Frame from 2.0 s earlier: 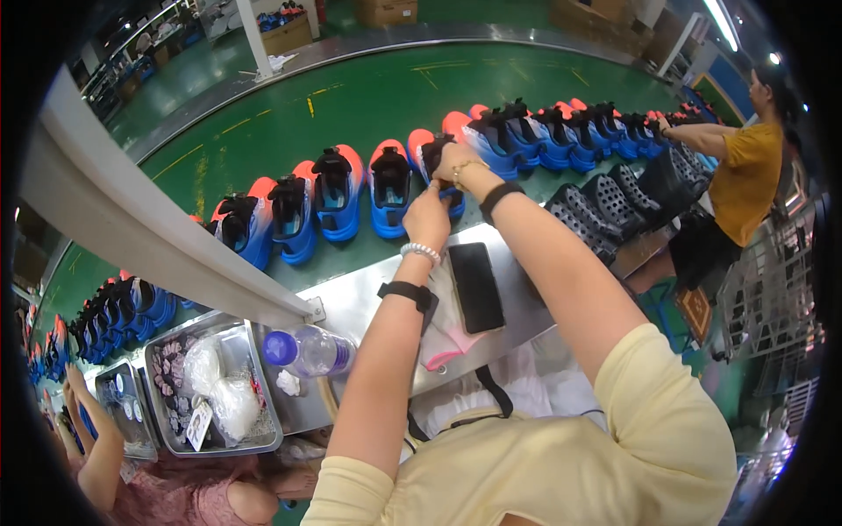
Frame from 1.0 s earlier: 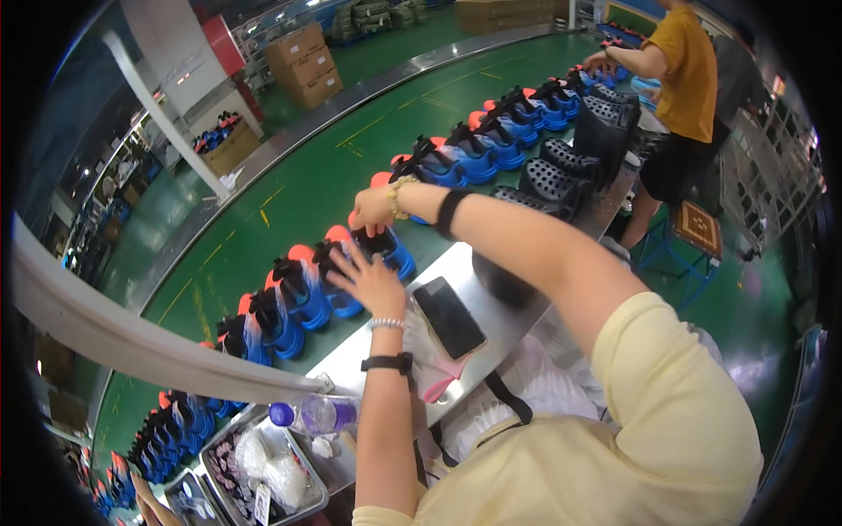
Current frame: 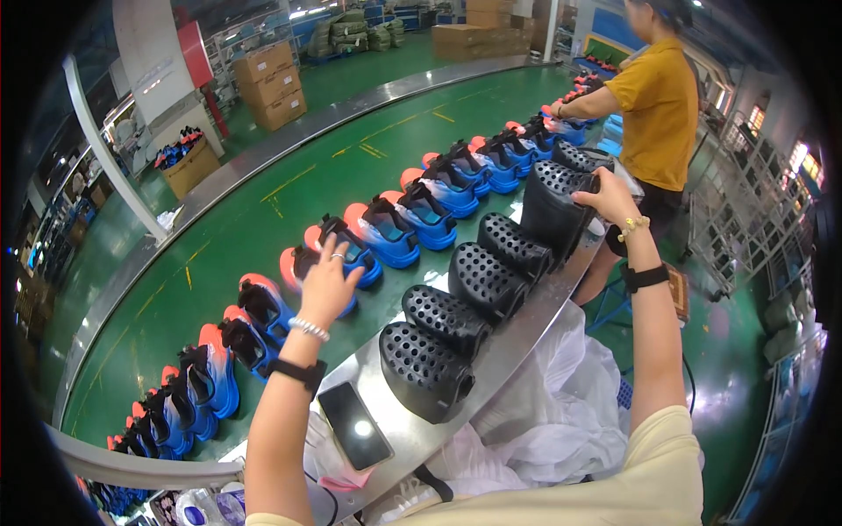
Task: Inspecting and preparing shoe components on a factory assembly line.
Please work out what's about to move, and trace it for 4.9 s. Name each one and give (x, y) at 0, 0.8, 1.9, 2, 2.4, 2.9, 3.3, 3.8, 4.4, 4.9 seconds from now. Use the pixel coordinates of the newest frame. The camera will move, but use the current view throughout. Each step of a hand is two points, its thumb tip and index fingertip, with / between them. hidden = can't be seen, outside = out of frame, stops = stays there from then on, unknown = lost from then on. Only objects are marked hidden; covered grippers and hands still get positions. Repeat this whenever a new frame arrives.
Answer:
black perforated shoe insert: (581, 162) (501, 158) (297, 303) (294, 305) (296, 303) hidden hidden hidden hidden hidden
black perforated shoe insert: hidden hidden hidden hidden hidden (578, 163) (578, 163) (586, 152) (507, 109) (297, 290)
blue and coral sneaker: (313, 279) (306, 317) (301, 317) (300, 319) (301, 319) (291, 322) (280, 330) stops
blue and coral sneaker: (346, 254) (346, 254) (346, 254) (346, 254) (346, 254) (346, 254) (346, 254) (346, 254) (311, 293) (320, 294)
left hand: (356, 274)/(341, 249) (313, 335)/(296, 333) (316, 346)/(306, 336) (317, 345)/(306, 334) (314, 349)/(303, 335) (293, 352)/(283, 337) (268, 324)/(252, 311) (274, 323)/(246, 302) (304, 331)/(296, 315) (317, 329)/(311, 315)
right hand: (574, 196)/(594, 177) (518, 192)/(527, 166) (301, 312)/(305, 306) (300, 315)/(302, 305) (295, 305)/(299, 299) (280, 313)/(291, 306) (561, 104)/(561, 90) (599, 164)/(599, 151) (524, 146)/(521, 133) (306, 298)/(310, 282)

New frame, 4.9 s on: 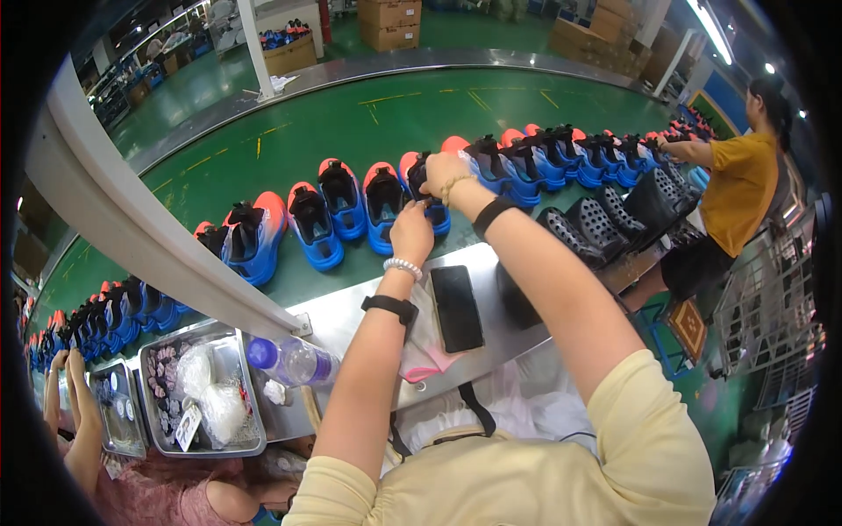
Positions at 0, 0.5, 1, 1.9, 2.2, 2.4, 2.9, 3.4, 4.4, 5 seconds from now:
black perforated shoe insert: hidden hidden hidden (688, 178) (690, 182) (686, 181) (502, 177) (460, 174) (445, 170) hidden
blue and coral sneaker: (474, 168) (474, 168) (474, 168) (474, 168) (468, 174) (464, 188) (465, 190) (461, 188) (458, 188) (473, 180)
left hand: (432, 217)/(430, 203) (433, 215)/(428, 208) (427, 216)/(420, 205) (481, 191)/(480, 171) (477, 198)/(469, 185) (471, 214)/(464, 201) (470, 216)/(449, 191) (474, 216)/(464, 196) (466, 218)/(457, 201) (469, 195)/(461, 202)
right hand: (433, 186)/(441, 174) (427, 190)/(433, 184) (417, 176)/(421, 177) (699, 172)/(705, 173) (681, 202)/(691, 201) (681, 197)/(692, 195) (518, 186)/(532, 167) (462, 183)/(467, 181) (457, 187)/(465, 185) (706, 170)/(711, 165)

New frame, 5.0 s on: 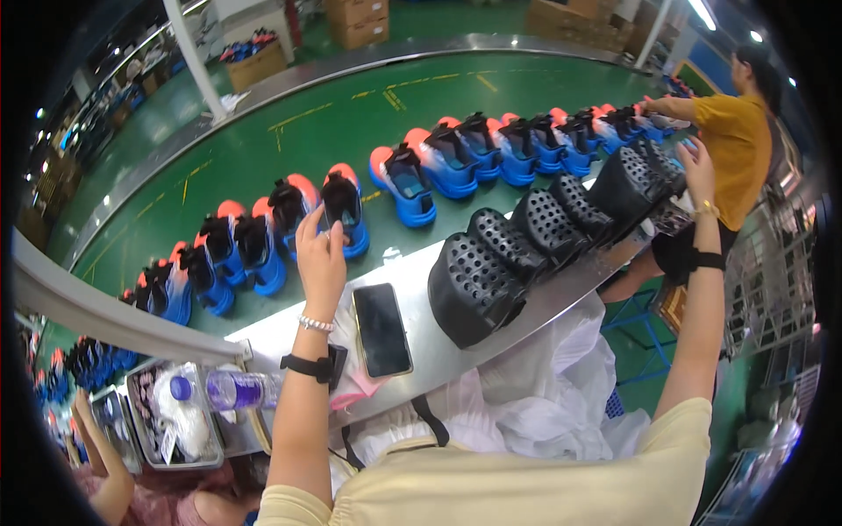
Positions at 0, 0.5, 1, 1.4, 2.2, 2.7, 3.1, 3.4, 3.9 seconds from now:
black perforated shoe insert: (663, 160) (653, 163) (681, 155) (718, 158) (375, 192) (370, 192) (372, 197) (371, 191) hidden
blue and coral sneaker: (404, 187) (404, 187) (404, 187) (395, 187) (377, 213) (367, 210) stops
left hand: (338, 230)/(338, 237) (365, 229)/(374, 227) (369, 191)/(395, 218) (414, 198)/(402, 183) (387, 240)/(377, 224) (382, 241)/(372, 228) (384, 244)/(372, 237) (384, 240)/(372, 227) (381, 242)/(372, 226)
right hand: (673, 143)/(681, 136) (663, 184)/(666, 173) (679, 175)/(689, 164) (719, 197)/(730, 166) (374, 212)/(391, 199) (373, 205)/(379, 201) (374, 204)/(378, 203) (371, 198)/(379, 197) (438, 304)/(443, 302)

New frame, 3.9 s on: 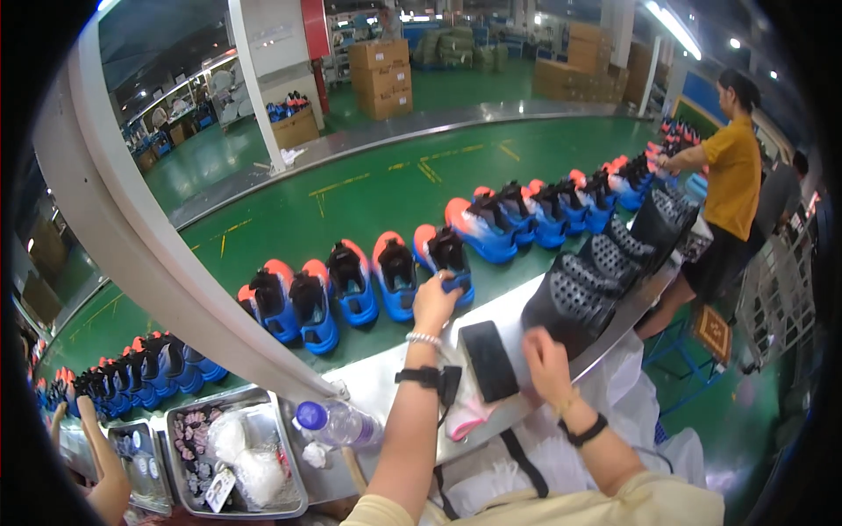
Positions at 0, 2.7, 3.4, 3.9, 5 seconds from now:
blue and coral sneaker: (480, 230) (480, 230) (480, 230) (480, 230) (481, 249)
left hand: (455, 292)/(445, 277) (462, 291)/(437, 264) (450, 237)/(455, 246) (426, 239)/(426, 224) (493, 239)/(484, 232)
right hand: (521, 343)/(523, 342) (560, 357)/(559, 363) (563, 355)/(562, 360) (566, 357)/(565, 363) (681, 209)/(689, 210)

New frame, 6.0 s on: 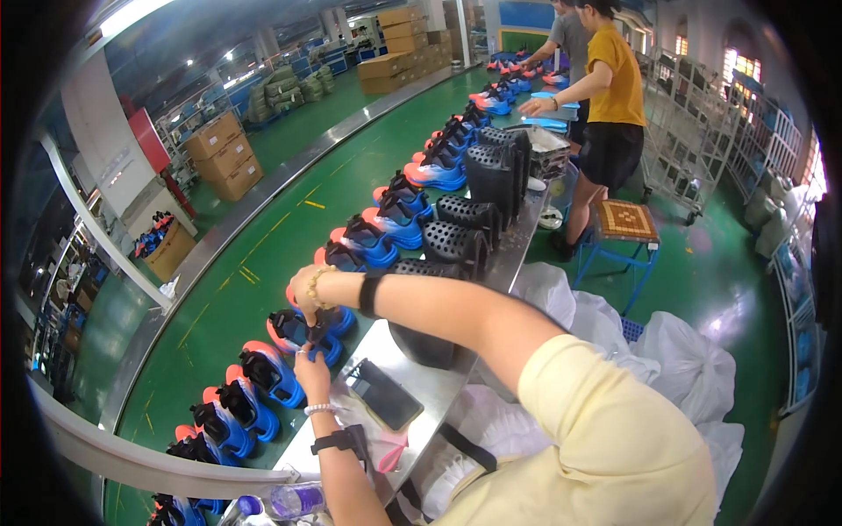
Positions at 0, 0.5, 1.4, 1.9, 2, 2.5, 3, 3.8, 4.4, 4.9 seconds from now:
black perforated shoe insert: hidden (512, 134) (512, 134) (512, 134) (511, 134) (505, 135) (440, 115) (297, 310) (292, 322) (285, 322)
blue and coral sneaker: (305, 338) (306, 331) (297, 343) (279, 343) (279, 343) (310, 316) (306, 319) (256, 368) stops
blue and coral sneaker: (322, 302) (322, 302) (322, 302) (322, 302) (322, 302) (322, 302) (322, 302) (308, 318) (305, 331) (301, 331)
left hand: (317, 353)/(307, 345) (329, 346)/(319, 345) (319, 357)/(308, 353) (294, 369)/(280, 360) (307, 358)/(297, 348) (299, 313)/(289, 293) (320, 340)/(310, 330) (327, 337)/(317, 335) (320, 342)/(311, 341) (316, 344)/(306, 340)
right hand: (311, 325)/(312, 306) (314, 329)/(313, 324) (289, 335)/(289, 330) (327, 209)/(332, 204) (406, 144)/(406, 135) (523, 146)/(526, 131) (466, 129)/(465, 119) (315, 330)/(311, 314) (308, 332)/(307, 324) (291, 328)/(293, 321)

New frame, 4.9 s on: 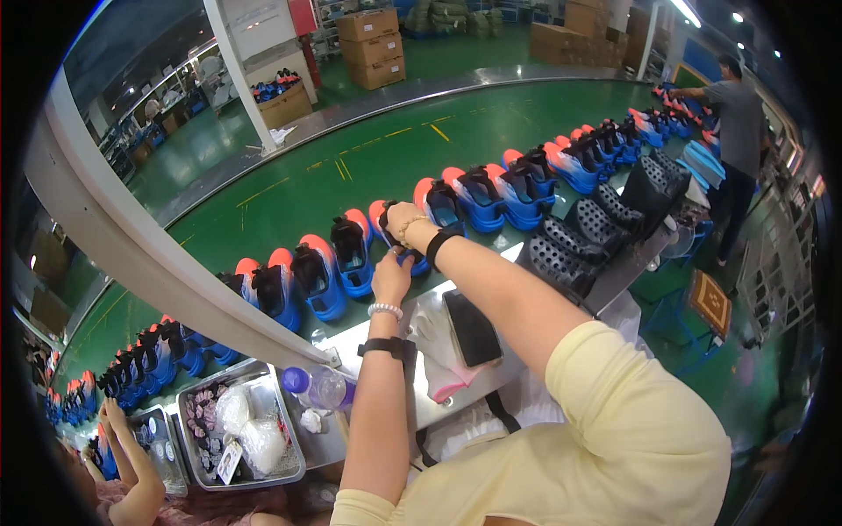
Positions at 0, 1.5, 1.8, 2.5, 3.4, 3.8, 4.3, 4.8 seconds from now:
blue and coral sneaker: (399, 237) (393, 238) (376, 237) (389, 240) (391, 241) hidden hidden hidden
left hand: (411, 257)/(401, 248) (404, 267)/(394, 254) (381, 268)/(370, 259) (401, 273)/(389, 261) (394, 256)/(381, 235) (443, 226)/(431, 197) (452, 219)/(452, 218) (433, 217)/(432, 214)
right hand: (393, 229)/(397, 223) (571, 357)/(579, 349) (578, 344)/(585, 336) (605, 344)/(607, 335) (596, 331)/(591, 321) (621, 309)/(615, 298) (647, 268)/(641, 256) (657, 261)/(650, 247)

